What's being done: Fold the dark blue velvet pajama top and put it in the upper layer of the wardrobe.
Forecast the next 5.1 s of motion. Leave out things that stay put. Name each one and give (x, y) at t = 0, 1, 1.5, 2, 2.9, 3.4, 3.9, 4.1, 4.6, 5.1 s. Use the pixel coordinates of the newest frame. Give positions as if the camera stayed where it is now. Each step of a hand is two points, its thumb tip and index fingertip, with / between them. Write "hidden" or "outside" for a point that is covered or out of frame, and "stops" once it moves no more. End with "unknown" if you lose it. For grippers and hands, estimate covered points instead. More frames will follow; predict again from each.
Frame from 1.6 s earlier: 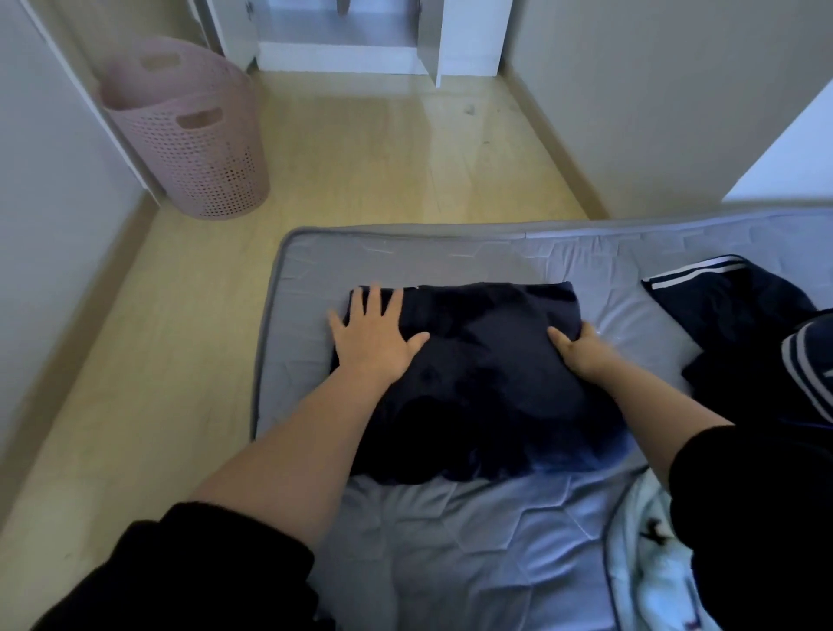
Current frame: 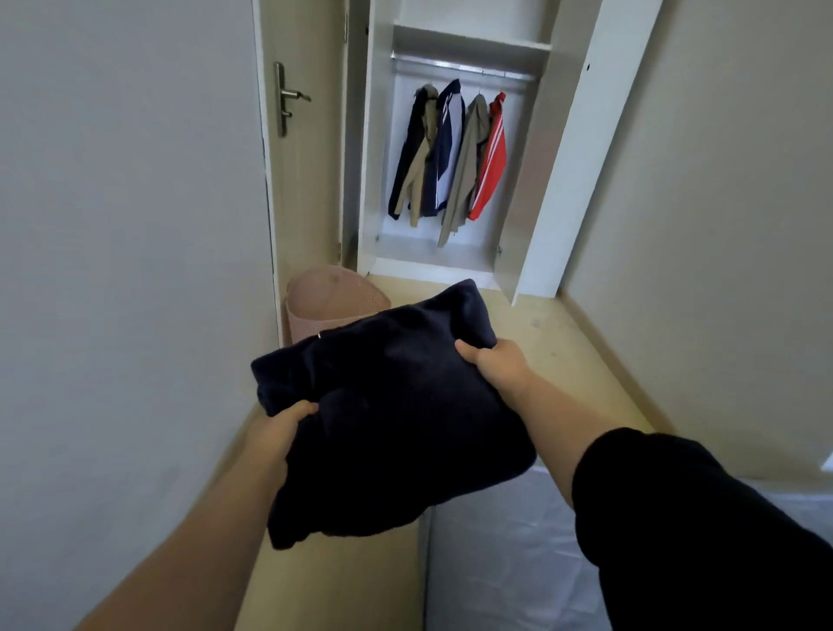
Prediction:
dark blue velvet pajama top: (391, 414) outside outside outside outside outside (454, 7) (455, 4) (441, 11) (434, 15)
left hand: (319, 405)/(311, 405) outside unknown

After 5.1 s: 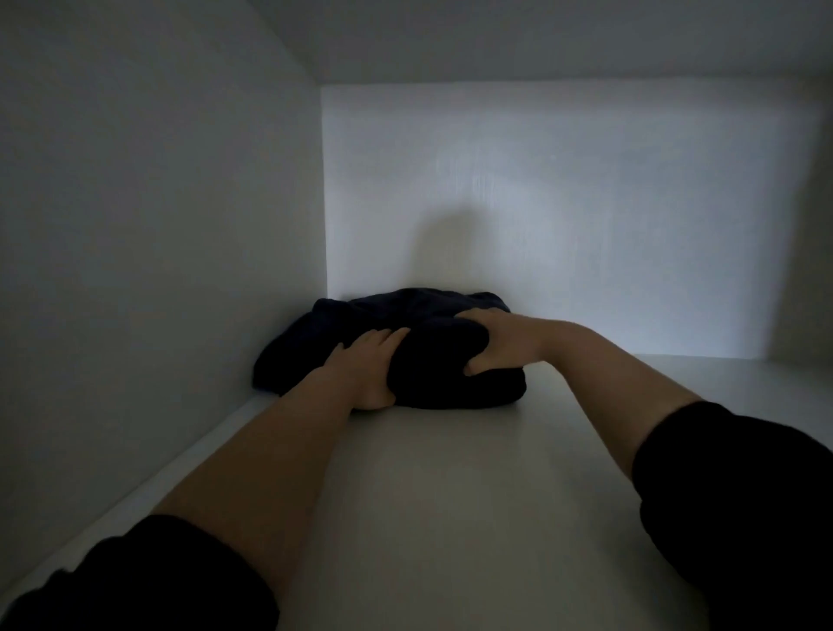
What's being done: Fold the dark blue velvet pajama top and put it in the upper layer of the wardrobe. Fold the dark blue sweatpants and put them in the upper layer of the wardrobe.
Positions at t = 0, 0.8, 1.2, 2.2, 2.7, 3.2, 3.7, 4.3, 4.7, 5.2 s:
left hand: (398, 395)/(405, 322) (358, 382)/(333, 332) (386, 400)/(363, 336) unknown
right hand: (458, 369)/(452, 317) (473, 304)/(482, 319) (473, 336)/(491, 304) unknown

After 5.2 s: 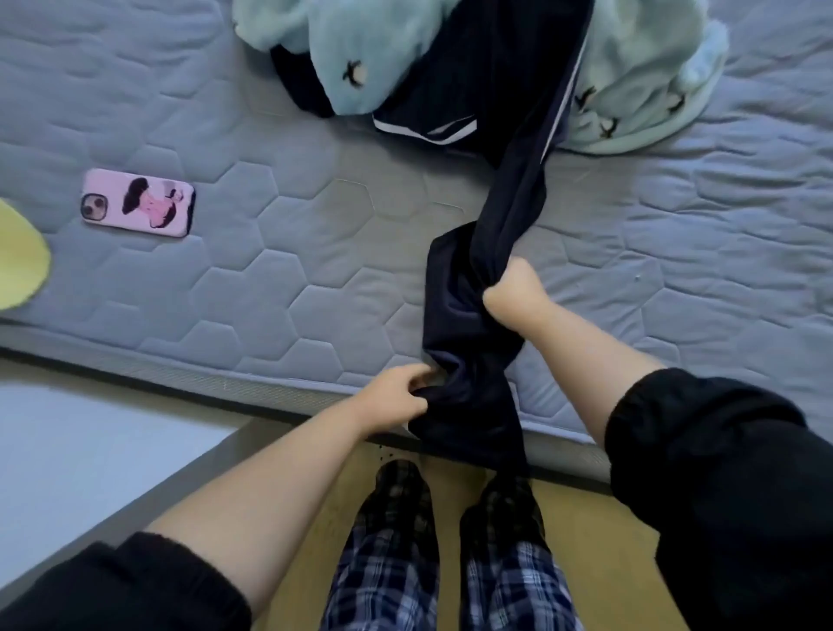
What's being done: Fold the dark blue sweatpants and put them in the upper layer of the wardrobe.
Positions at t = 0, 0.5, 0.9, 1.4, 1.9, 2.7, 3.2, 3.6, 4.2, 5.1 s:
dark blue sweatpants with white stripes: (508, 215) (573, 248) (531, 271) (617, 306) (626, 335) outside outside outside hidden hidden
left hand: (418, 401)/(435, 374) (444, 337)/(450, 309) (429, 300)/(410, 221) (492, 341)/(461, 298) (521, 383)/(508, 317) (610, 400)/(612, 400) (566, 412)/(572, 421) (472, 476)/(484, 487) outside unknown
right hand: (489, 293)/(482, 277) (540, 273)/(613, 222) (512, 323)/(497, 334) (674, 296)/(712, 267) (609, 373)/(604, 355) (763, 360)/(770, 365) (658, 411)/(634, 394) (563, 445)/(546, 436) outside unknown

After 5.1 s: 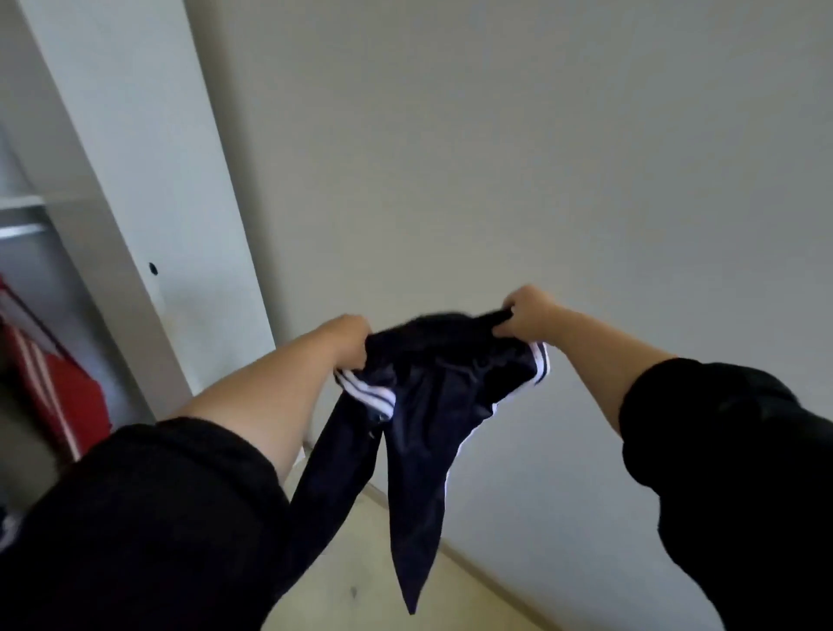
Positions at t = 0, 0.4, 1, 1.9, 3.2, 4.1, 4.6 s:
dark blue sweatpants with white stripes: (423, 416) (443, 459) (466, 510) (482, 508) (442, 479) (432, 428) (449, 502)
left hand: (358, 348)/(360, 353) (370, 316)/(362, 311) (389, 357)/(373, 363) (474, 355)/(481, 349) (437, 321)/(434, 313) (417, 293)/(406, 285) (425, 412)/(420, 406)
right hand: (492, 318)/(502, 313) (519, 316)/(529, 316) (565, 358)/(594, 367) (502, 359)/(489, 355) (500, 331)/(470, 316) (475, 290)/(488, 282) (482, 412)/(492, 403)

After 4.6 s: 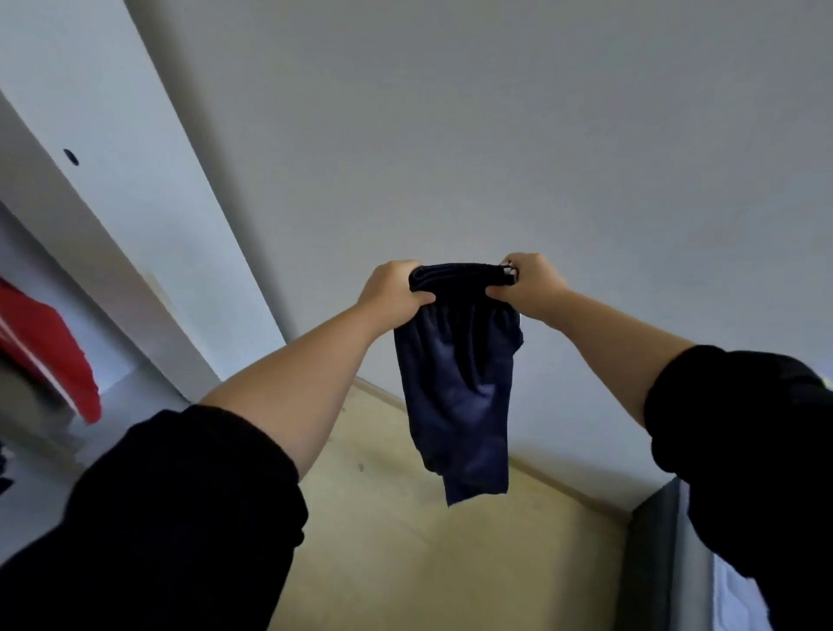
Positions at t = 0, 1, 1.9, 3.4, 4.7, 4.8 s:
dark blue sweatpants with white stripes: (459, 377) outside hidden outside outside outside
left hand: (428, 295)/(423, 290) outside unknown
right hand: (489, 290)/(499, 279) outside unknown

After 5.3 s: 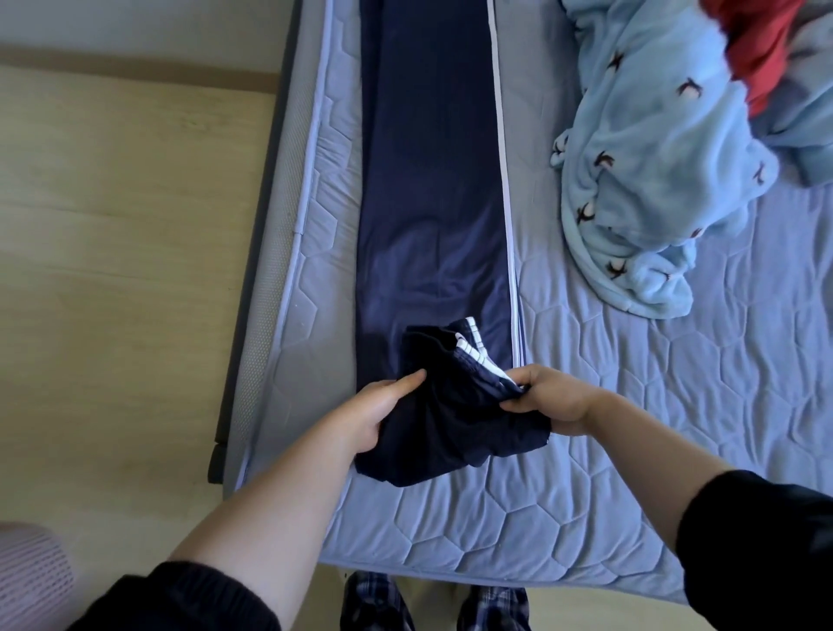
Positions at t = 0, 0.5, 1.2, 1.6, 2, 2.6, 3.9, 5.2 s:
dark blue sweatpants with white stripes: (436, 247) (440, 230) (436, 241) (442, 300) (452, 326) (451, 297) (451, 324) outside
left hand: (429, 376)/(432, 395) (414, 319)/(383, 264) (382, 395)/(416, 351) (395, 495)/(413, 510) (393, 373)/(414, 359) (437, 433)/(442, 365) (386, 287)/(331, 261) outside
right hand: (501, 412)/(481, 412) (514, 319)/(529, 278) (506, 389)/(476, 344) (531, 487)/(505, 491) (559, 371)/(536, 376) (483, 425)/(493, 364) (537, 280)/(570, 248) unknown

